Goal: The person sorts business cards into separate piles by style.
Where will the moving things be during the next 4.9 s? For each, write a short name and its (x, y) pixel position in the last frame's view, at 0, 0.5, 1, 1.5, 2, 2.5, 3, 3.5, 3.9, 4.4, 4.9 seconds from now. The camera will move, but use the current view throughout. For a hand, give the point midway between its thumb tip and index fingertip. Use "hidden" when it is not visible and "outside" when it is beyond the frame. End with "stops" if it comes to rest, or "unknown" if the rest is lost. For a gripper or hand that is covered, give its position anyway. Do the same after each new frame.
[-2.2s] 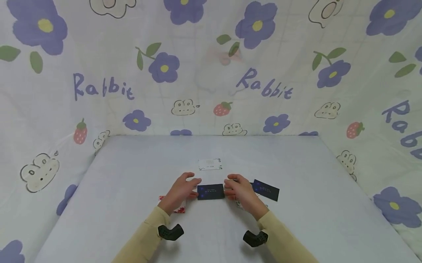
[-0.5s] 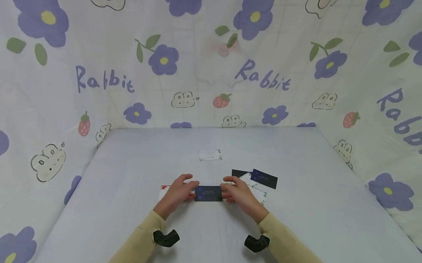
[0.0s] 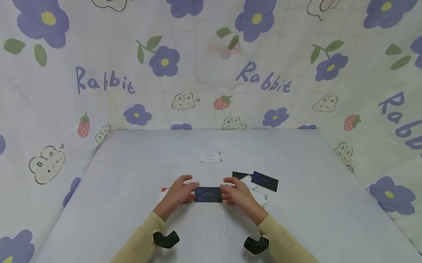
dark blue business card: (208, 194) (209, 194) (209, 193) (208, 193) (209, 193) (215, 187) stops
left hand: (200, 176) (200, 175) (202, 175) (202, 175) (202, 175) (213, 172) (228, 170) (246, 168) (254, 165) (259, 162) (261, 163)
right hand: (224, 178) (225, 178) (225, 178) (225, 178) (226, 177) (237, 176) (254, 175) (272, 174) (282, 174) stops

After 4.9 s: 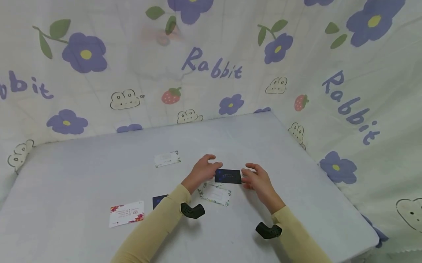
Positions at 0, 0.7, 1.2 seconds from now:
dark blue business card: (228, 176) (227, 177) (218, 177)
left hand: (221, 157) (221, 158) (210, 158)
right hand: (245, 163) (244, 164) (234, 163)

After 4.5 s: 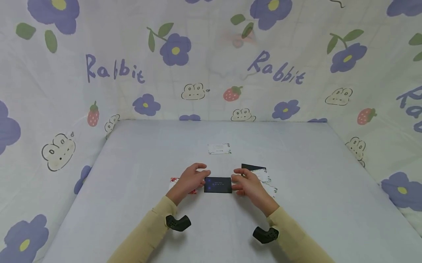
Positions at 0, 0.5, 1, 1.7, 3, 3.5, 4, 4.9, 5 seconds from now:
dark blue business card: (253, 167) (253, 167) (253, 167) (253, 167) (253, 167) (264, 170) (264, 167) stops
left hand: (212, 165) (211, 166) (212, 166) (213, 164) (239, 162) (247, 160) stops
right hand: (234, 169) (234, 170) (234, 170) (238, 169) (269, 169) (276, 166) (272, 162) stops

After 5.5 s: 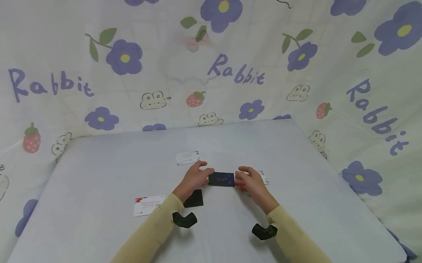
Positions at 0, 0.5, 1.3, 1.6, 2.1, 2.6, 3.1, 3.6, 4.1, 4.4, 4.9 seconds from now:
dark blue business card: (222, 179) (215, 180) (196, 185) (190, 187) (184, 192) (184, 195) stops
left hand: (213, 162) (207, 163) (189, 166) (182, 168) (176, 172) (176, 176) (176, 178) stops
right hand: (238, 166) (233, 166) (217, 168) (212, 168) (206, 171) (205, 174) (205, 175) stops

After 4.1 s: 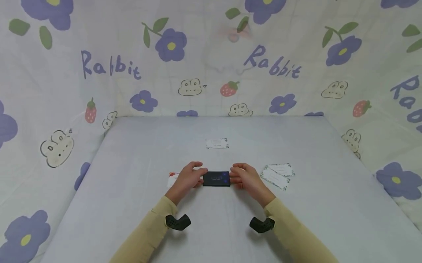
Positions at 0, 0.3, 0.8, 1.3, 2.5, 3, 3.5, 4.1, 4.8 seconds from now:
left hand: (208, 163) (208, 163) (208, 163) (209, 163) (207, 160) (209, 157) (209, 148) (207, 137) (211, 136)
right hand: (234, 163) (233, 164) (234, 164) (234, 164) (236, 162) (237, 161) (239, 149) (235, 136) (231, 136)

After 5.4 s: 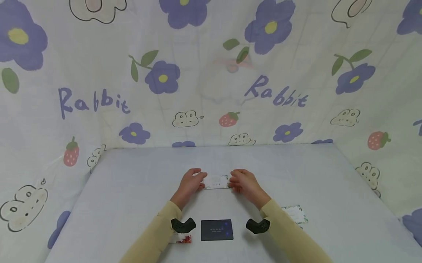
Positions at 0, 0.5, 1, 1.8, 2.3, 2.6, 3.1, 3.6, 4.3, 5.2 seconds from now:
white business card with green leaves: (217, 182) (218, 186) (227, 191) (245, 212) (250, 221) (251, 226) stops
left hand: (208, 168) (207, 170) (213, 175) (229, 195) (234, 204) (236, 208) (239, 210) (236, 203) (241, 182) (273, 191)
right hand: (234, 168) (237, 171) (246, 175) (265, 194) (269, 202) (269, 206) (270, 207) (273, 202) (289, 184) (307, 198)

